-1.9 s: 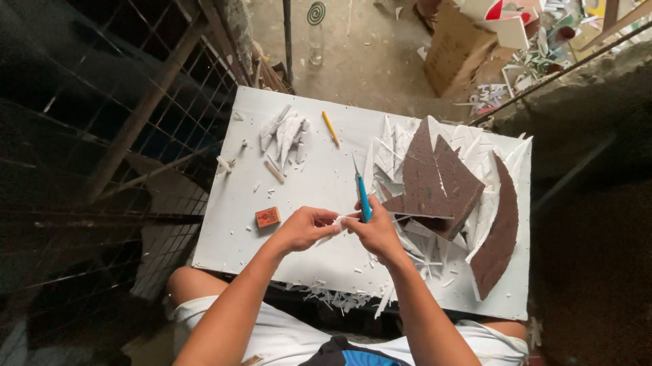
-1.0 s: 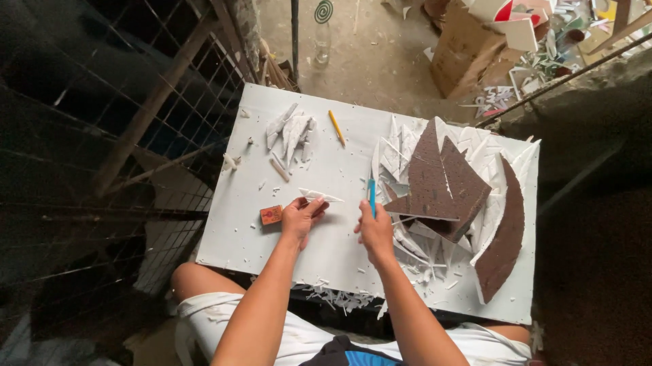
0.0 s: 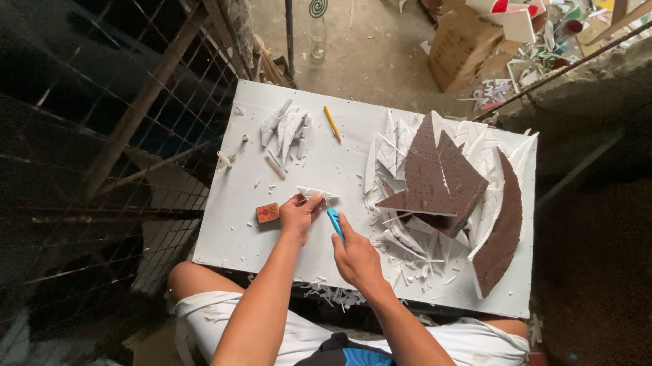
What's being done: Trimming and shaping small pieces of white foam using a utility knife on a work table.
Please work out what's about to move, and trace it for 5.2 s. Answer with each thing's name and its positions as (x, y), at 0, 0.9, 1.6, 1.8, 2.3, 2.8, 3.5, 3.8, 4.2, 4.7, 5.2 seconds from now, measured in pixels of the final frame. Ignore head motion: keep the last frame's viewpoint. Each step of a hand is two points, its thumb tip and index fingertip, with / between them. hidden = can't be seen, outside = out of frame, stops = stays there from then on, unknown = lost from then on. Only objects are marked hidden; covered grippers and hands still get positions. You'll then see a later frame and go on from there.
blue utility knife: (335, 221) (333, 216) (337, 213) (339, 213) (360, 226) (373, 218) (352, 222) (334, 226) (332, 225) (331, 218) (330, 218)
small carved white foam piece: (317, 193) (316, 193) (315, 193) (314, 193) (316, 193) (325, 191) (327, 197) stops
left hand: (323, 195)/(315, 192) (323, 193)/(314, 193) (322, 194)/(314, 191) (322, 194)/(314, 191) (319, 194)/(316, 194) (332, 200)/(327, 183) (323, 199)/(319, 196) stops
right hand: (335, 236)/(337, 216) (333, 230)/(339, 213) (337, 228)/(343, 211) (338, 227)/(345, 210) (359, 239)/(366, 219) (364, 228)/(374, 208) (346, 235)/(351, 213) (333, 240)/(336, 217) (332, 240)/(335, 216) (330, 232)/(335, 212) (329, 233)/(333, 214)

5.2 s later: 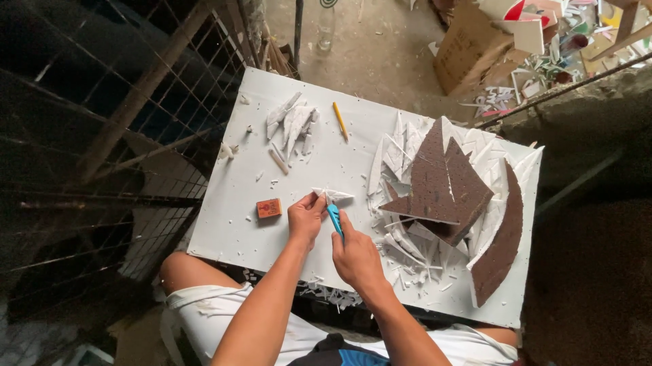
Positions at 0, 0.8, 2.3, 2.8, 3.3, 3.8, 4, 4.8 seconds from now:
blue utility knife: (335, 219) (336, 213) (372, 210) (334, 222) (331, 221) (331, 221) (329, 218) (326, 215)
right hand: (334, 234)/(338, 214) (336, 227)/(339, 209) (369, 222)/(372, 207) (339, 226)/(342, 211) (335, 224)/(337, 209) (335, 222)/(335, 208) (333, 219)/(334, 205) (330, 218)/(332, 203)

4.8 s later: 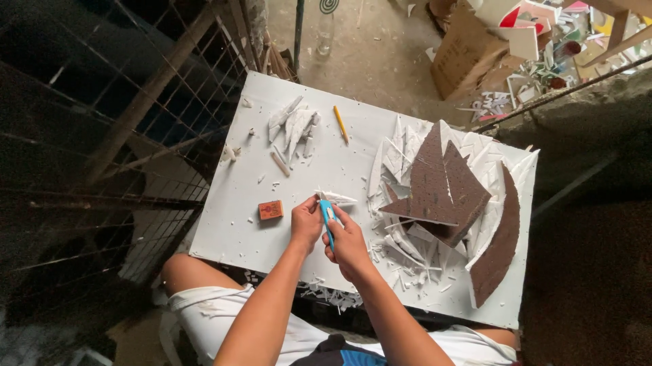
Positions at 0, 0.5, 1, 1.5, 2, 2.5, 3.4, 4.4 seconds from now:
blue utility knife: (327, 218) (324, 213) (375, 222) (412, 214) (399, 219) (396, 216) (453, 258) (406, 235)
small carved white foam piece: (336, 197) (338, 200) (334, 198) (367, 210) (364, 231) (357, 236) (316, 143) (314, 150)
long tapered white foam piece: (375, 170) (375, 170) (375, 170) (375, 170) (375, 170) (375, 170) (375, 170) (338, 186)
left hand: (327, 201)/(327, 192) (328, 204)/(329, 197) (328, 202)/(327, 195) (334, 203)/(334, 185) (364, 248)/(360, 229) (349, 248)/(347, 234) (318, 166)/(317, 143) (339, 209)/(330, 187)
right hand: (331, 221)/(332, 206) (327, 215)/(327, 202) (361, 233)/(366, 232) (388, 218)/(399, 219) (376, 232)/(389, 226) (376, 229)/(381, 229) (433, 262)/(432, 263) (390, 245)/(388, 249)

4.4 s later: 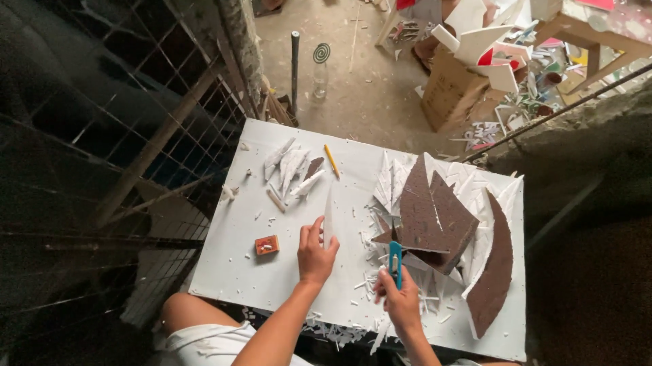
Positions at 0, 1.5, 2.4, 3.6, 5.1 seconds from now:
blue utility knife: (395, 261) (351, 225) (334, 225) (330, 224) (340, 261)
long tapered white foam piece: (329, 217) (327, 236) stops
left hand: (332, 239)/(322, 218) (330, 221)/(325, 213) (325, 219)/(323, 206) stops
right hand: (381, 272)/(380, 276) (340, 243)/(345, 247) (336, 250)/(337, 221) (332, 250)/(335, 223) (347, 285)/(344, 257)

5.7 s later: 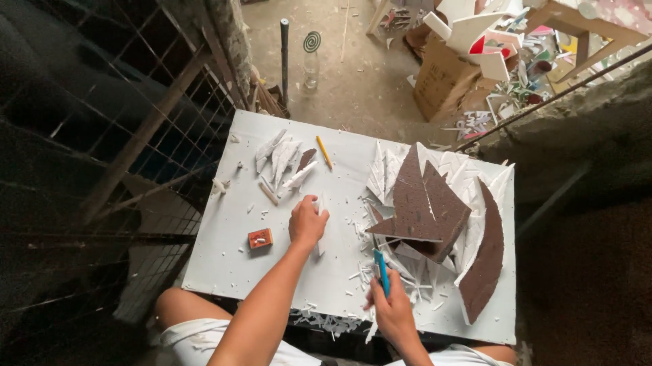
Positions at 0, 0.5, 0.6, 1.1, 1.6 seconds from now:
blue utility knife: (381, 269) (384, 246) (396, 248) (378, 231) (355, 228)
long tapered white foam piece: (321, 226) (364, 242) (377, 236) (357, 225) (334, 229)
left hand: (325, 212)/(317, 202) (339, 206)/(332, 187) (350, 220)/(347, 198) (348, 226)/(349, 220) (332, 208)/(334, 204)
right hand: (373, 281)/(373, 285) (360, 255)/(370, 258) (372, 255)/(382, 259) (355, 241)/(365, 243) (337, 243)/(346, 244)

